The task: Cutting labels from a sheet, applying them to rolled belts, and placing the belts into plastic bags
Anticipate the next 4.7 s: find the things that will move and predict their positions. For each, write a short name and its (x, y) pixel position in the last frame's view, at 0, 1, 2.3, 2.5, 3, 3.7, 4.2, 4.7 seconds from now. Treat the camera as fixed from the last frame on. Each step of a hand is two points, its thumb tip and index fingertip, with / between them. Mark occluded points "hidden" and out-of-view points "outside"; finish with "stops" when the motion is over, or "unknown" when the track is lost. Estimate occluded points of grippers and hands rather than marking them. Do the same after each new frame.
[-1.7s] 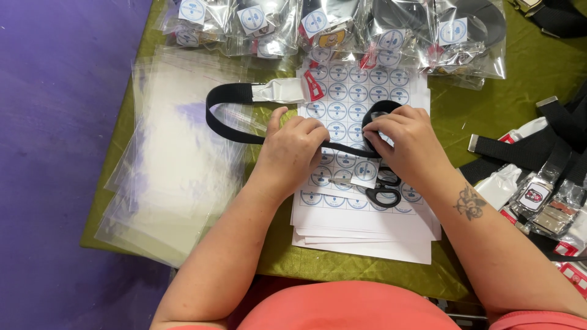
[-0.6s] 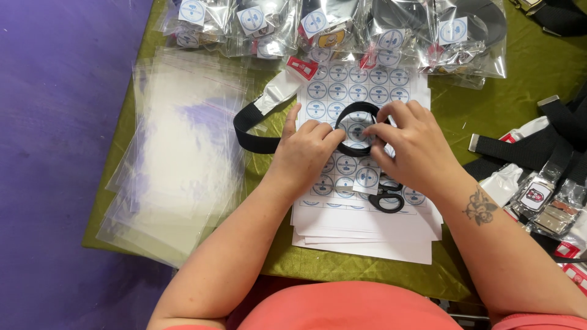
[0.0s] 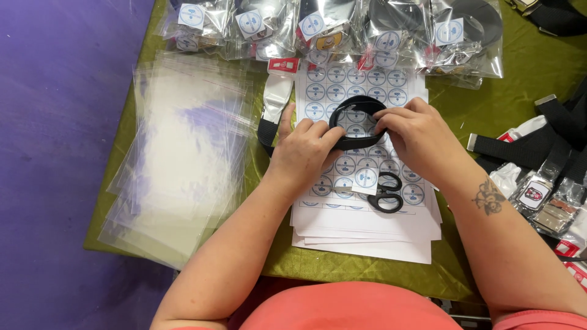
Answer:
black belt with buckle and red tag: (341, 124) (360, 116) (362, 117) (354, 121) (349, 124) (357, 108) (355, 113) (350, 119)
left hand: (339, 151)/(339, 133) (315, 149)/(317, 136) (296, 110)/(297, 112) (300, 113)/(302, 116) (313, 119)/(306, 92) (328, 136)/(334, 103) (328, 137)/(333, 105) (326, 133)/(323, 128)
right hand: (387, 128)/(380, 131) (370, 137)/(366, 127) (379, 131)/(367, 126) (380, 128)/(374, 132) (383, 131)/(377, 135) (365, 138)/(358, 126) (367, 143)/(365, 131) (357, 150)/(363, 136)

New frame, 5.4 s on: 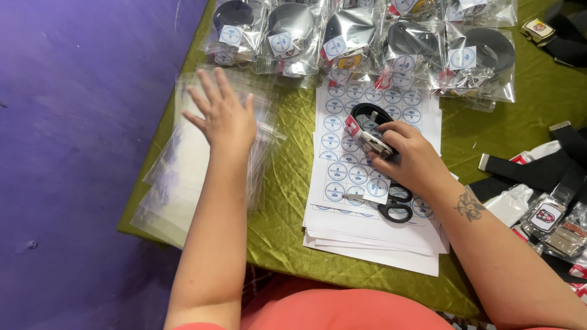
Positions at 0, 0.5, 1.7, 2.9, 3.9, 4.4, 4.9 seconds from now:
black belt with buckle and red tag: (371, 130) (371, 130) (376, 127) (393, 116) (399, 113) (405, 117) (369, 136)
clear plastic bag: hidden (224, 146) (289, 146) (310, 94) outside (319, 77) (323, 99)
left hand: (251, 100)/(222, 77) (224, 110)/(211, 93) (338, 134)/(347, 120) (279, 129)/(297, 119) outside (305, 119)/(314, 65) (335, 141)/(342, 94)
right hand: (372, 155)/(384, 148) (374, 155)/(386, 148) (375, 151)/(389, 144) (387, 140)/(403, 137) (396, 141)/(405, 135) (403, 151)/(413, 143) (375, 158)/(385, 162)

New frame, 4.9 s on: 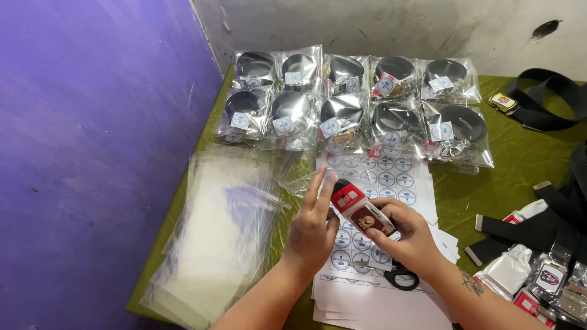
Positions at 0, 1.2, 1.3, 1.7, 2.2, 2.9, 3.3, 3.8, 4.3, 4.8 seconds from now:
black belt with buckle and red tag: (360, 209) (349, 207) (352, 201) (357, 198) (352, 198) (350, 198) (345, 200) (342, 196) (348, 198) (348, 197)
clear plastic bag: (316, 180) (337, 184) (347, 191) (366, 216) (368, 221) (371, 229) (363, 229) (362, 227) (366, 231) (367, 223)
left hand: (331, 215)/(333, 176) (341, 207)/(333, 180) (351, 212)/(342, 185) (368, 231)/(369, 208) (351, 212)/(353, 208) (325, 198)/(319, 178) (323, 196)/(317, 177) (334, 203)/(313, 177) (339, 207)/(325, 183) (341, 208)/(326, 182)
right hand: (368, 230)/(378, 233) (357, 242)/(366, 229) (359, 238)/(368, 229) (362, 234)/(367, 221) (353, 239)/(358, 216) (354, 235)/(356, 216) (353, 236)/(347, 219) (351, 236)/(346, 215) (348, 241)/(344, 219) (353, 236)/(359, 218)

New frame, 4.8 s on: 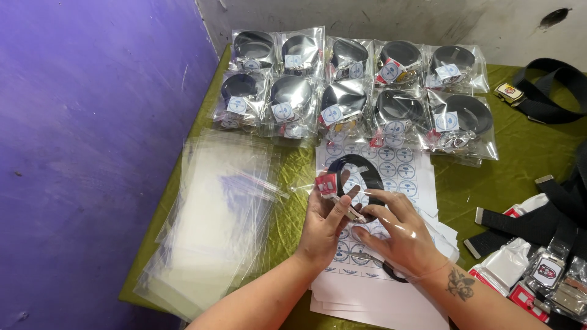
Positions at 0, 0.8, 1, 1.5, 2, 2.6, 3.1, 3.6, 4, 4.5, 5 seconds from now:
black belt with buckle and red tag: (352, 188) (352, 189) (353, 185) (347, 189) (346, 184) (350, 188) (344, 177) (348, 178) (351, 174) stops
clear plastic bag: (371, 215) (373, 212) (370, 210) (367, 208) (367, 207) (385, 210) (379, 195) (386, 192) (389, 176) stops
black-handled scissors: (385, 263) (385, 263) (385, 263) (385, 263) (385, 263) (385, 263) (385, 263) (385, 263) (385, 263) (399, 268) (420, 230)
small paper label with blue logo: hidden hidden hidden hidden hidden (380, 239) (380, 239) (380, 239) (380, 239) (376, 243) (374, 210)
left hand: (345, 199)/(329, 171) (344, 195)/(338, 181) (324, 187)/(305, 176) (303, 177)/(280, 170) (350, 196)/(339, 183) (327, 181)/(323, 168) (345, 199)/(339, 171) (343, 207)/(341, 169) (357, 210)/(357, 180) (375, 237)/(378, 231) (364, 211)/(358, 211)
right hand: (356, 228)/(364, 210) (355, 227)/(357, 200) (356, 221)/(361, 205) (354, 220)/(354, 202) (355, 217)/(353, 198) (361, 216)/(371, 198) (395, 201)/(384, 192) (439, 235)/(415, 212) (455, 212)/(465, 202) (410, 276)/(410, 260) (406, 250)/(405, 239)

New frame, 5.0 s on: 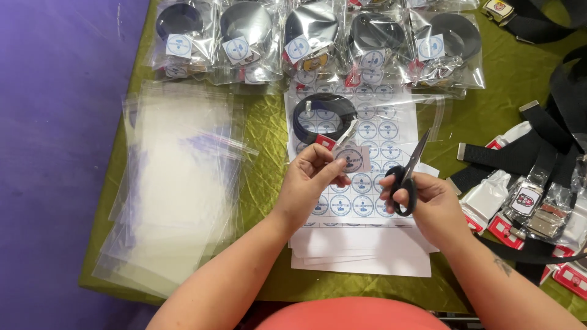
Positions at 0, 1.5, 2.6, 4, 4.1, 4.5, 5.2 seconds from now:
black-handled scissors: (405, 179) (367, 202) (367, 205) stops
small paper label with blue logo: (352, 159) (345, 171) (346, 173) (342, 175) (342, 175) (342, 177) (344, 180)
left hand: (341, 163)/(334, 162) (348, 175)/(333, 182) (350, 178)/(335, 183) (345, 174)/(336, 176) (344, 175)/(336, 177) (346, 175)/(340, 179) (349, 177)/(343, 180)
right hand: (388, 199)/(387, 187) (368, 226)/(354, 214) (366, 224)/(357, 221) (356, 225)/(362, 226) stops

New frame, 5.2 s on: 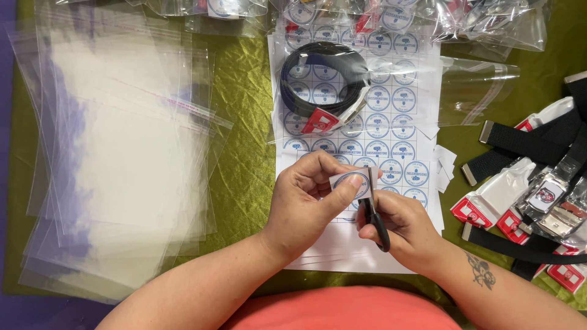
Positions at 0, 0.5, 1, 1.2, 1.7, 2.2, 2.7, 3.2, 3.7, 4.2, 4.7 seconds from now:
clear plastic bag: (393, 91) (393, 91) (393, 91) (393, 91) (393, 91) (393, 91) (388, 100) (385, 100) (389, 98) (391, 99) (390, 105)
black-handled scissors: (373, 207) (404, 182) (372, 202) (367, 199) stops
small paper label with blue logo: (351, 185) (360, 201) (358, 190) (367, 201) (380, 191) (382, 199) (502, 101) (381, 114) (346, 118) (336, 123) (327, 129)
left hand: (358, 180)/(349, 183) (369, 201)/(362, 198) (370, 192)/(361, 191) (376, 212)/(380, 177) (363, 189)/(359, 139) (367, 196)/(363, 147) (298, 132)/(281, 100) (323, 149)/(317, 104) (325, 149)/(318, 97) (325, 150)/(316, 97) (321, 152)/(318, 100)
right hand: (361, 230)/(363, 226) (387, 197)/(388, 182) (381, 220)/(396, 207) (398, 209)/(392, 191) (386, 200)/(384, 198) (391, 198)/(388, 182) (512, 109)/(516, 99) (401, 118)/(393, 112) (364, 114)/(359, 120) (358, 121)/(344, 103) (344, 127)/(340, 115)

